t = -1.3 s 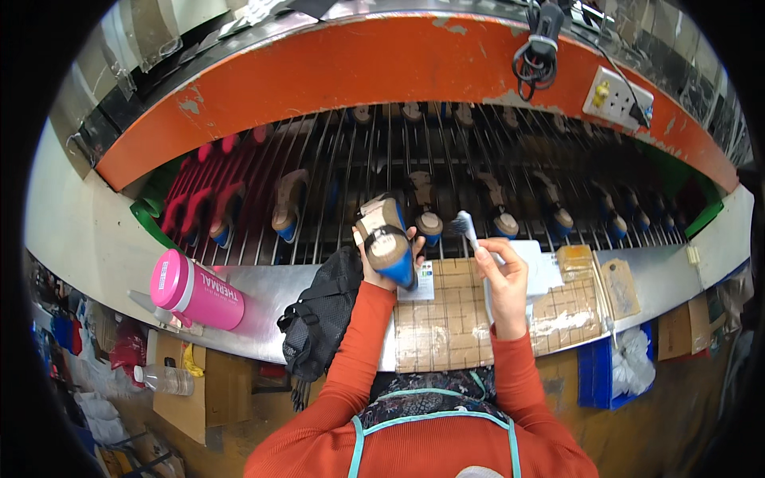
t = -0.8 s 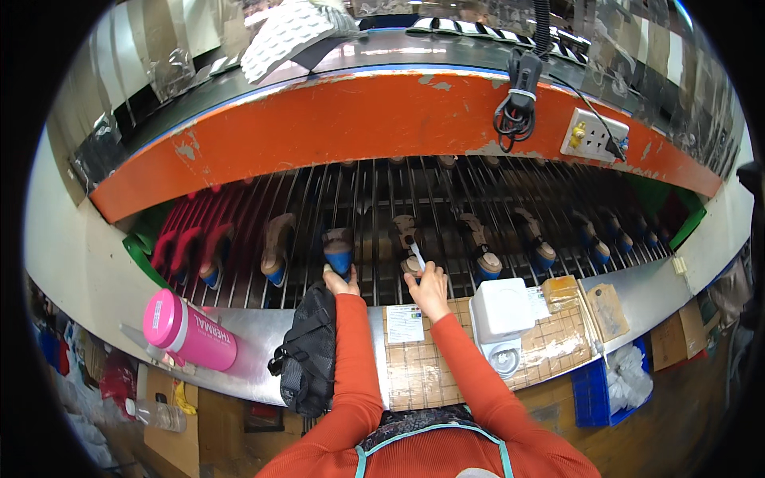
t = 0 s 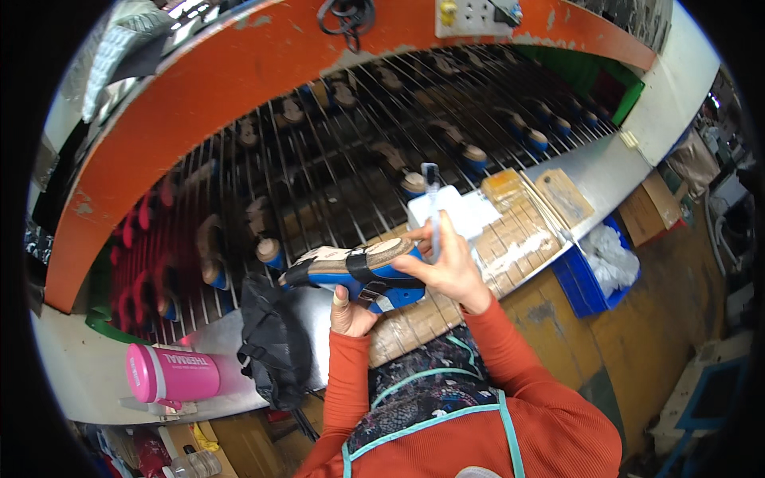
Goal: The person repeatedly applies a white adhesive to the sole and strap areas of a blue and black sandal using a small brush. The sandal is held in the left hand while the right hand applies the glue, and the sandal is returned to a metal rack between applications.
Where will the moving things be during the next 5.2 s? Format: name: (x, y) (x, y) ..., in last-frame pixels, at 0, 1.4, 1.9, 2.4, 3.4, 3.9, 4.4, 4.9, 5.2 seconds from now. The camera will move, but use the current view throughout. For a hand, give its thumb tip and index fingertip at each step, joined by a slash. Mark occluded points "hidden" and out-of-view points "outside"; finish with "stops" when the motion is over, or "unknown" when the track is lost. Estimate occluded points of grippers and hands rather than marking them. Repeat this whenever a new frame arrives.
small white glue brush: (433, 206) (474, 278) (429, 263) (423, 250) (423, 266) (433, 268) (423, 288) (408, 274) (404, 278)
blue and black sandal: (356, 270) (399, 309) (399, 302) (395, 304) (390, 298) (383, 302) (375, 300) (369, 299) (366, 297)
left hand: (334, 287)/(360, 252) (396, 291)/(378, 279) (388, 295)/(387, 284) (385, 296)/(387, 287) (377, 288)/(378, 276) (377, 285)/(360, 281) (367, 286)/(361, 284) (363, 288)/(363, 286) (357, 286)/(356, 284)
right hand: (401, 251)/(424, 231) (482, 284)/(484, 279) (442, 274)/(444, 261) (439, 258)/(441, 245) (445, 263)/(442, 251) (446, 265)/(445, 252) (442, 294)/(441, 282) (430, 282)/(430, 269) (425, 282)/(426, 268)

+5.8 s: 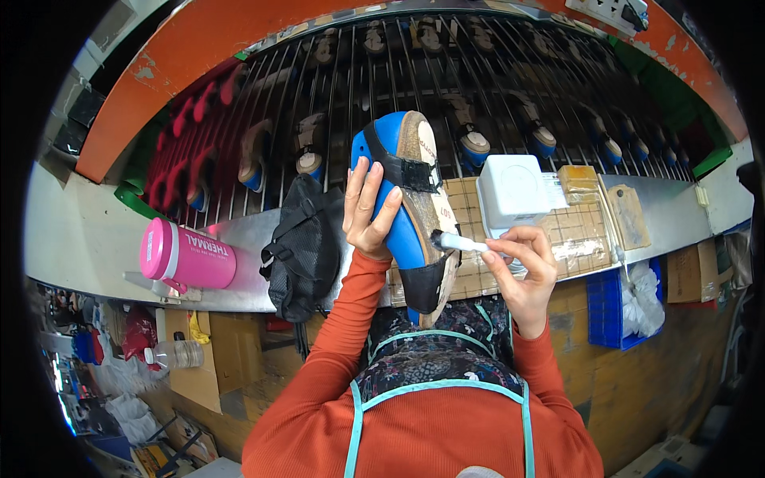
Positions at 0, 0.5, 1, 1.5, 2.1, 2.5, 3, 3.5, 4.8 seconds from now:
small white glue brush: (469, 245) (481, 214) (463, 243) (468, 243) (475, 250) (477, 246) (470, 234) (477, 241) (484, 223)
blue and black sandal: (412, 215) (411, 205) (398, 204) (401, 201) (410, 185) (410, 189) (405, 192) (413, 190) (448, 225)
left hand: (407, 196)/(400, 189) (405, 184)/(385, 174) (396, 186)/(378, 171) (393, 180)/(379, 160) (396, 166)/(383, 138) (396, 176)/(380, 145) (387, 184)/(380, 154) (399, 185)/(388, 150) (452, 295)/(461, 247)
right hand: (482, 255)/(489, 243) (493, 233)/(498, 222) (477, 255)/(480, 242) (477, 252)/(484, 239) (487, 251)/(493, 239) (489, 259)/(491, 245) (487, 250)/(491, 238) (485, 252)/(490, 239) (490, 231)/(492, 219)

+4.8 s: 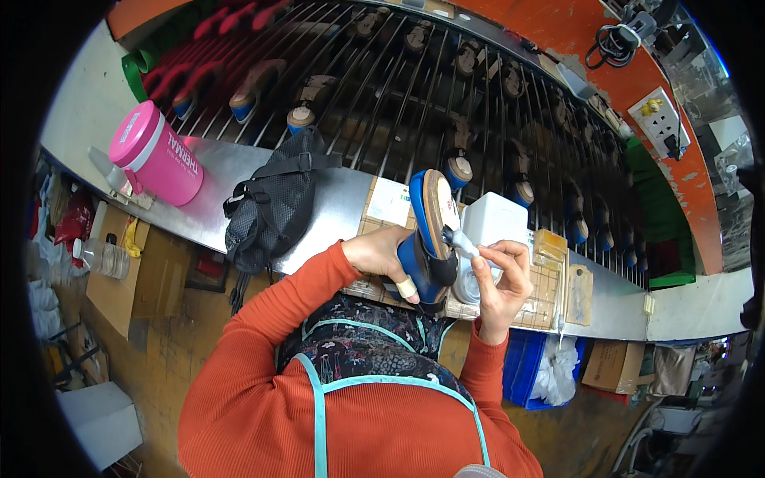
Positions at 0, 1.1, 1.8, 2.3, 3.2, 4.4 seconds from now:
small white glue brush: (470, 249) (489, 293) (487, 299) (469, 267) (462, 238) (450, 234)
blue and black sandal: (430, 237) (409, 266) (353, 227) (428, 250) (414, 250) (411, 235)
left hand: (410, 302)/(431, 261) (384, 321)/(429, 275) (316, 171)/(397, 191) (413, 218)/(434, 226) (410, 238)/(416, 234) (398, 199)/(417, 216)
right hand: (472, 258)/(479, 248) (485, 300)/(491, 291) (497, 304)/(498, 308) (478, 282)/(489, 271) (467, 253)/(478, 241) (457, 256)/(469, 244)

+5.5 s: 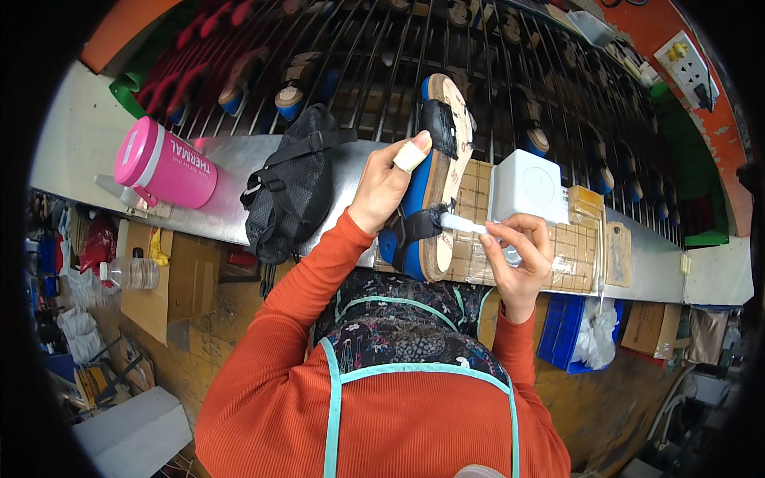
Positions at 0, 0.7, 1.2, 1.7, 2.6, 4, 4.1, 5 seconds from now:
small white glue brush: (471, 227) (473, 220) (456, 234) (456, 241) (427, 251) (480, 145) (476, 144) (480, 78)
blue and black sandal: (433, 177) (425, 176) (406, 174) (408, 173) (411, 235) (374, 108) (371, 104) (346, 84)
blue and black sandal: (463, 90) (463, 90) (463, 90) (463, 90) (463, 90) (463, 90) (463, 90) (447, 107)
left hand: (420, 141)/(436, 151) (405, 131)/(430, 142) (390, 135)/(404, 152) (389, 128)/(409, 142) (417, 214)/(453, 222) (342, 97)/(389, 106) (339, 96)/(385, 105) (330, 92)/(315, 118)
right hand: (480, 240)/(489, 227) (480, 234)/(487, 222) (472, 252)/(478, 239) (465, 254)/(472, 238) (446, 245)/(442, 227) (482, 160)/(468, 162) (480, 160)/(463, 165) (442, 98)/(473, 99)

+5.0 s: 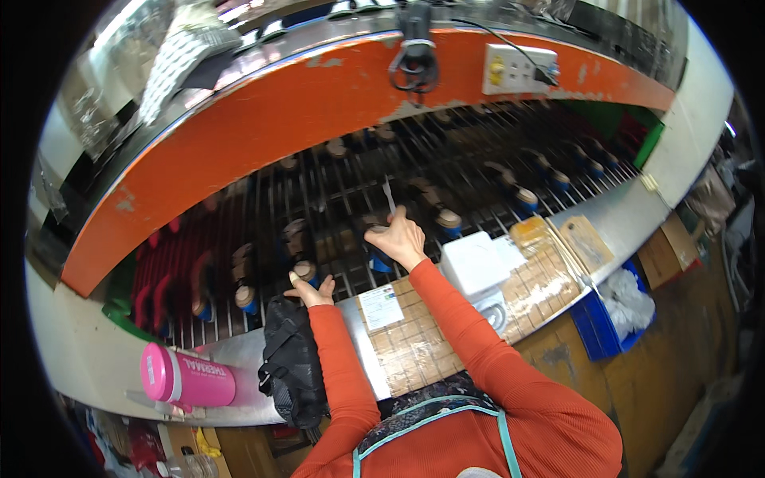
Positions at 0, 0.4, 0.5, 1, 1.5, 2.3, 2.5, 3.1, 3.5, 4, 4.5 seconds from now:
small white glue brush: (390, 198) (464, 255) (497, 298) (505, 313) (508, 320) (447, 313) (442, 294) (438, 283) (447, 282) (446, 294) (450, 305)
blue and black sandal: (378, 244) (402, 315) (395, 321) (357, 359) (380, 354) (421, 342) (416, 344) stops
left hand: (287, 271)/(287, 294) (380, 327)/(404, 298) (384, 342)/(399, 307) (398, 341)/(347, 326) (327, 330)/(337, 290) (413, 329)/(405, 317) (408, 331)/(404, 320) (406, 329)/(403, 318) (409, 328)/(406, 316) (408, 324)/(408, 313) (405, 322)/(403, 309)
right hand: (371, 235)/(395, 218) (439, 305)/(459, 281) (499, 306)/(501, 308) (519, 317)/(521, 314) (520, 320)/(520, 327) (463, 325)/(466, 314) (457, 305)/(460, 292) (456, 291)/(457, 280) (465, 290)/(465, 278) (466, 299)/(465, 289) (470, 305)/(466, 296)

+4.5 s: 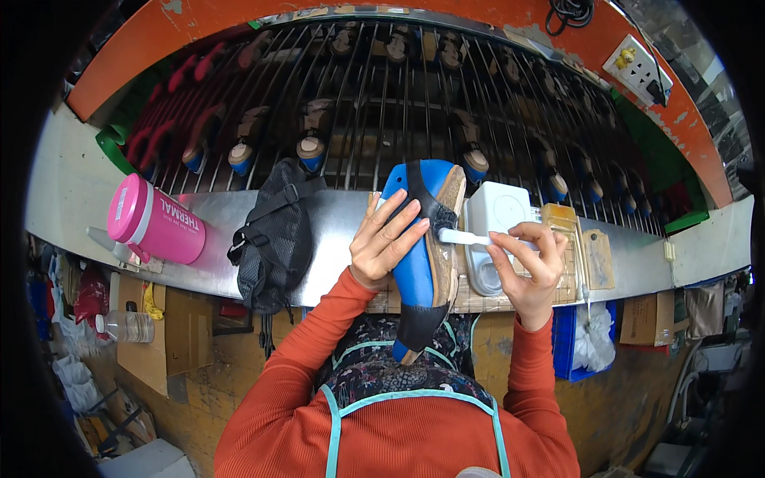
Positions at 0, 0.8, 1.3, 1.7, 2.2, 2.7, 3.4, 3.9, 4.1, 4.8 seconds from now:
small white glue brush: (472, 239) (463, 281) (451, 250) (452, 239) (447, 254) (448, 270) (456, 267) (452, 244) (449, 246) (446, 262)
blue and black sandal: (424, 257) (404, 247) (405, 250) (407, 249) (401, 240) (397, 229) (399, 217) (393, 212) (390, 210) (391, 196)
left hand: (417, 236)/(426, 220) (405, 227)/(395, 217) (404, 237)/(405, 231) (404, 235)/(407, 230) (396, 224)/(399, 217) (393, 209)/(391, 200) (392, 192)/(384, 173) unknown
right hand: (490, 250)/(494, 237) (470, 290)/(472, 279) (465, 270)/(472, 256) (469, 258)/(478, 244) (464, 267)/(471, 255) (463, 283)/(470, 271) (466, 280)/(467, 269) (463, 260)/(470, 247) (459, 259)/(466, 246) (455, 273)/(461, 260)

